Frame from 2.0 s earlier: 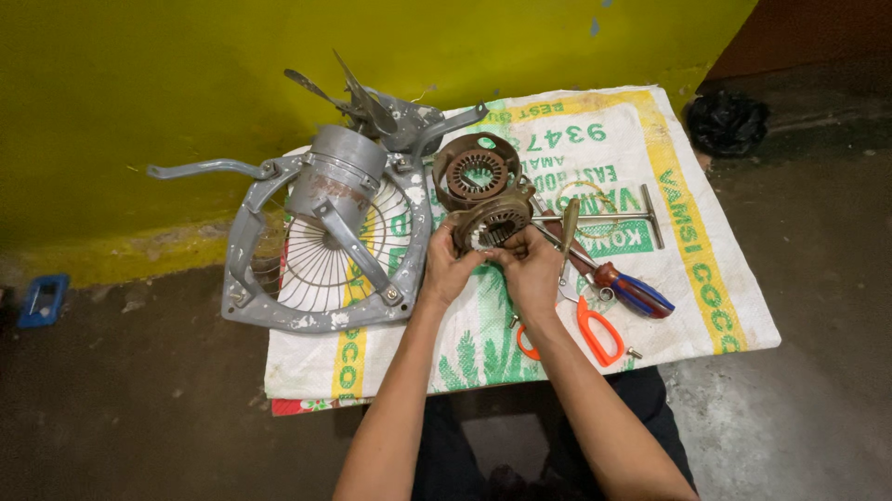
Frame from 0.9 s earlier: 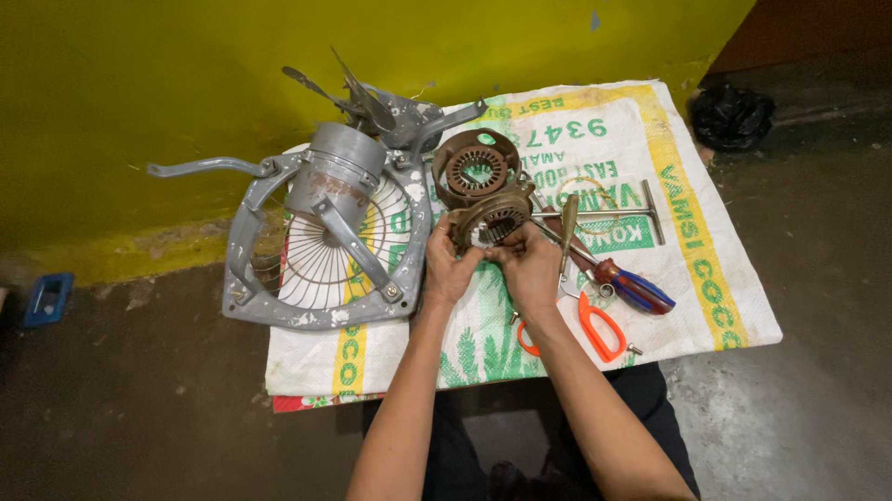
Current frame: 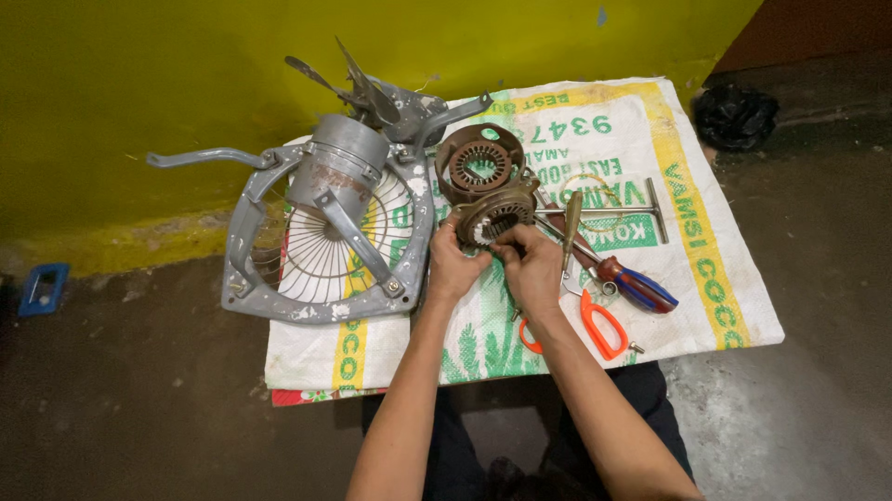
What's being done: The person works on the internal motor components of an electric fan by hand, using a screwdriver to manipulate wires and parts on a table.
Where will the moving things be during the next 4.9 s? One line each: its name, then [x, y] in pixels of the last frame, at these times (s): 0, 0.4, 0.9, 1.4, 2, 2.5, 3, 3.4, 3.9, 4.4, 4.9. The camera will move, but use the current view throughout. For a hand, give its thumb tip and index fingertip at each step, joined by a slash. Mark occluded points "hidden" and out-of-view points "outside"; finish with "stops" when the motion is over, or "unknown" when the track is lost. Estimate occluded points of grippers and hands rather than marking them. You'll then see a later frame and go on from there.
round rusty motor stator with white slot liners: [495, 220] [494, 219] [492, 220] [489, 225] [486, 220] [480, 220] stops
left hand: [488, 251]/[480, 215] [492, 244]/[479, 210] [487, 243]/[473, 213] [481, 251]/[460, 218] [437, 226]/[450, 193] [447, 219]/[449, 195] [447, 230]/[446, 206] [437, 244]/[428, 209] [510, 296]/[502, 282] [494, 259]/[494, 261] [491, 257]/[494, 257]
right hand: [504, 248]/[502, 242] [504, 249]/[500, 243] [498, 241]/[506, 239] [522, 230]/[535, 209] [515, 232]/[521, 220] [511, 235]/[513, 221] [513, 233]/[516, 214] [553, 210]/[542, 204] [525, 293]/[531, 283] [500, 270]/[502, 261] [503, 263]/[503, 264]

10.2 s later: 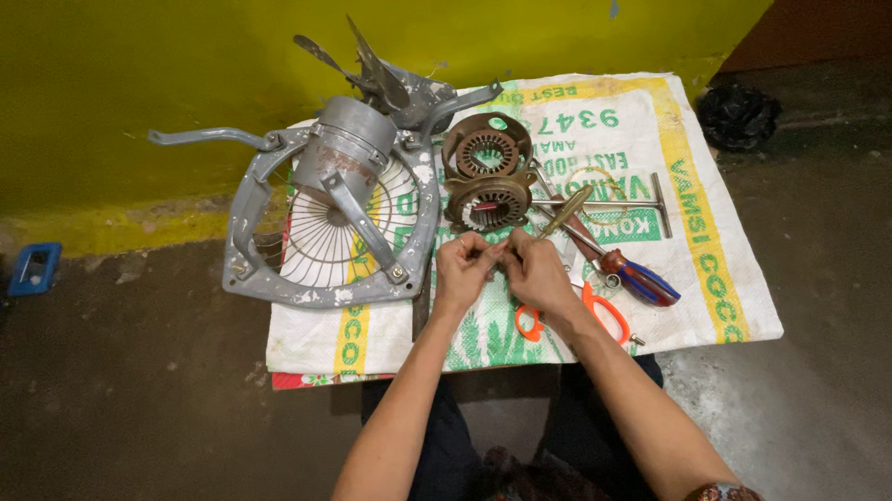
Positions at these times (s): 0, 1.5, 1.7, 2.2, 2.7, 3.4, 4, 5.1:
olive-handled knife-like tool: [564, 213] [561, 208] [547, 196] [561, 214] [547, 210] [550, 213] [544, 215] [537, 220]
left hand: [501, 244]/[498, 253] [505, 247]/[501, 244] [496, 243]/[492, 241] [497, 267]/[494, 258] [482, 276]/[488, 263] [492, 281]/[501, 256] stops
right hand: [502, 253]/[511, 254] [523, 231]/[548, 238] [537, 226]/[542, 224] [526, 233]/[527, 227] [520, 234]/[520, 230] [518, 240]/[522, 230] [513, 241]/[521, 231] [512, 247]/[515, 238]

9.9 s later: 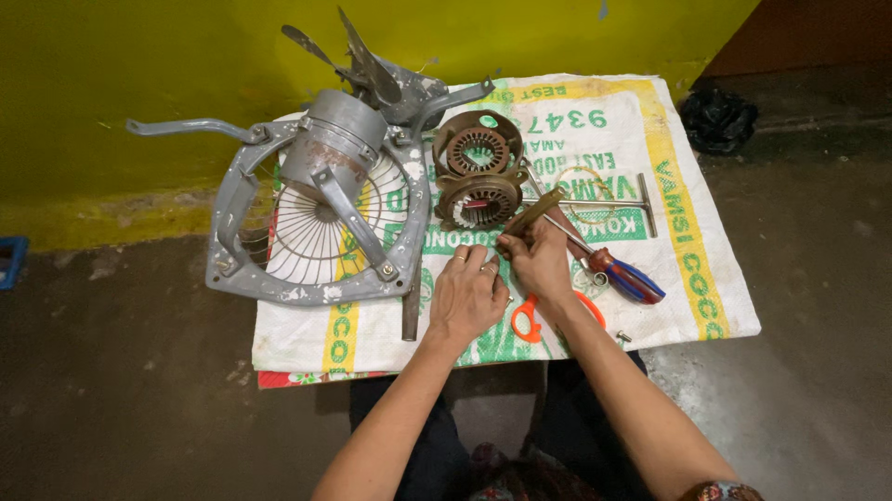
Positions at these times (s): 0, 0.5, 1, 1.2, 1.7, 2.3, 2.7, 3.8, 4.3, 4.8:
olive-handled knife-like tool: [531, 214] [549, 226] [543, 245] [541, 249] [544, 252] [542, 255] stops
left hand: [497, 279]/[494, 261] [485, 260]/[490, 239] [486, 257]/[493, 241] [485, 257]/[494, 241] [483, 257]/[494, 242] [485, 256]/[494, 244] [486, 251]/[491, 246] [486, 258]/[494, 244] [477, 258]/[492, 245] [478, 258]/[493, 242]
right hand: [505, 238]/[509, 232] [510, 240]/[515, 231] [508, 250]/[509, 247] stops

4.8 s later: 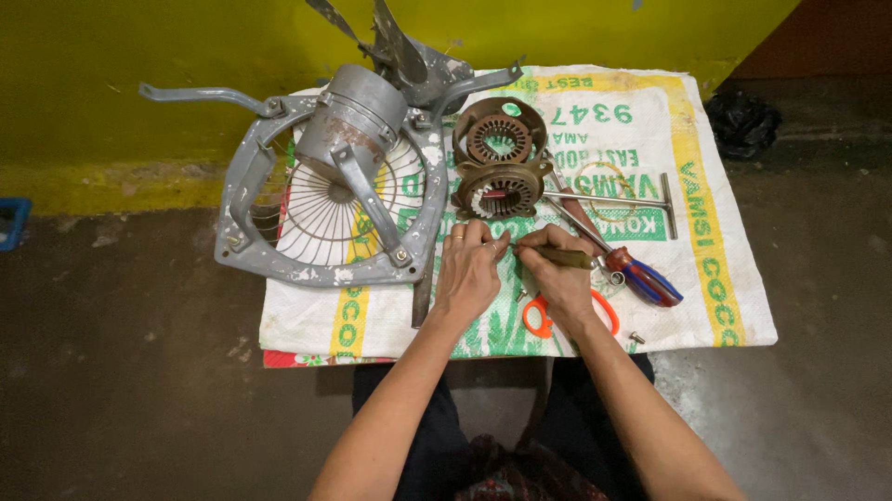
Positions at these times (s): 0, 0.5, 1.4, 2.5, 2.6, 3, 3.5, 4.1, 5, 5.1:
olive-handled knife-like tool: [556, 255] [557, 254] [557, 256] [555, 255] [554, 255] [555, 254] [554, 254] [557, 256] [561, 203] [559, 204]
right hand: [523, 249]/[520, 245] [524, 248]/[522, 245] [525, 251]/[521, 247] [523, 249]/[519, 242] [523, 250]/[518, 243] [521, 249]/[516, 242] [522, 250]/[519, 245] [523, 251]/[519, 248] [537, 228]/[549, 225] [537, 226]/[560, 219]

